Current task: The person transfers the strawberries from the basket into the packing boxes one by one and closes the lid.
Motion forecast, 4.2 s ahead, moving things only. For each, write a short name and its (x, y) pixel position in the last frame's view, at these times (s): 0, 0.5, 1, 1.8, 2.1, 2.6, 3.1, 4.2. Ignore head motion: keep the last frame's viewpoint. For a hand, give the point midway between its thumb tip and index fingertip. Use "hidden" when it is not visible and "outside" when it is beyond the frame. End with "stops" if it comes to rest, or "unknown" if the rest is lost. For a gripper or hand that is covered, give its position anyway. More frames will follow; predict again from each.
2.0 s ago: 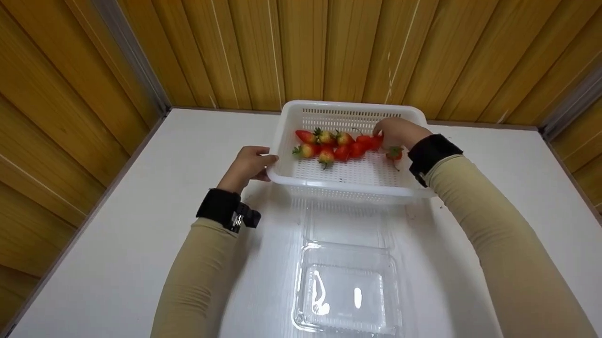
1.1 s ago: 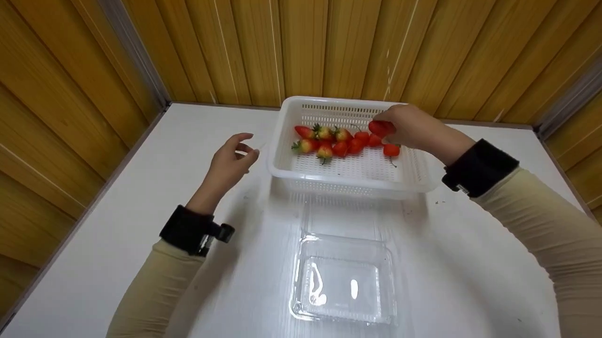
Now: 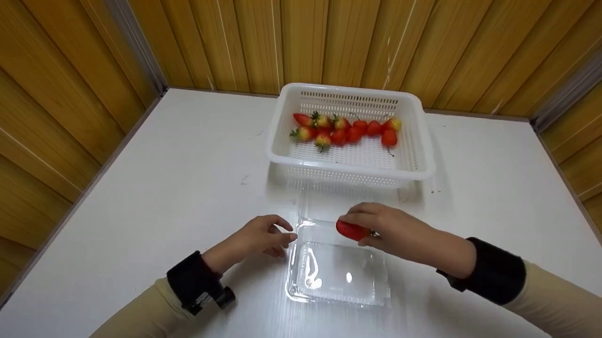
large strawberry with green leaves: (354, 229) (348, 262) (345, 266) (343, 271) (342, 270) (343, 271) (342, 270) (347, 268)
left hand: (299, 239) (303, 248) (304, 249) (303, 250) (303, 250) (303, 252) (296, 248) (268, 124)
right hand: (355, 238) (351, 268) (349, 271) (346, 273) (346, 273) (347, 274) (345, 273) (349, 136)

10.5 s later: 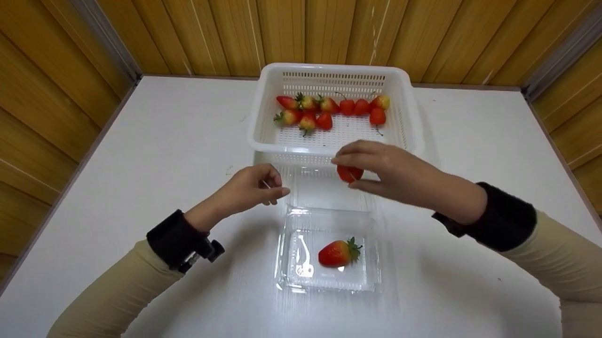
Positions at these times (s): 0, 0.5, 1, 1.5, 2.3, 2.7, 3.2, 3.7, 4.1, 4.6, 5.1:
small red fruit with thin stem: (350, 171) (356, 252) (356, 269) (353, 272) (350, 272) (349, 270) (346, 268) (343, 262) stops
left hand: (289, 194) (290, 222) (292, 231) (293, 232) (293, 233) (293, 232) (294, 230) (280, 202) (273, 164) (256, 105) (244, 88)
right hand: (347, 181) (356, 261) (358, 278) (356, 279) (351, 278) (349, 277) (351, 278) (359, 252) (378, 198) (385, 119) (388, 57)

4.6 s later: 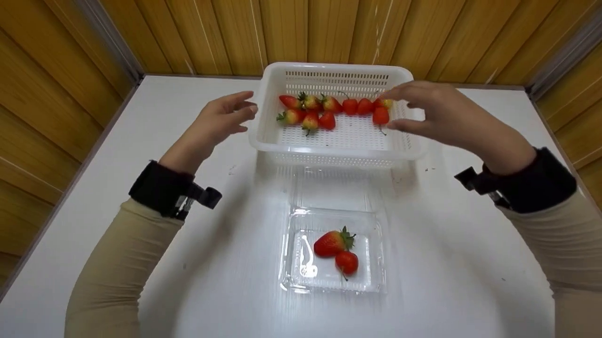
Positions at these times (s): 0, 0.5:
left hand: (260, 106) (247, 88)
right hand: (390, 119) (392, 57)

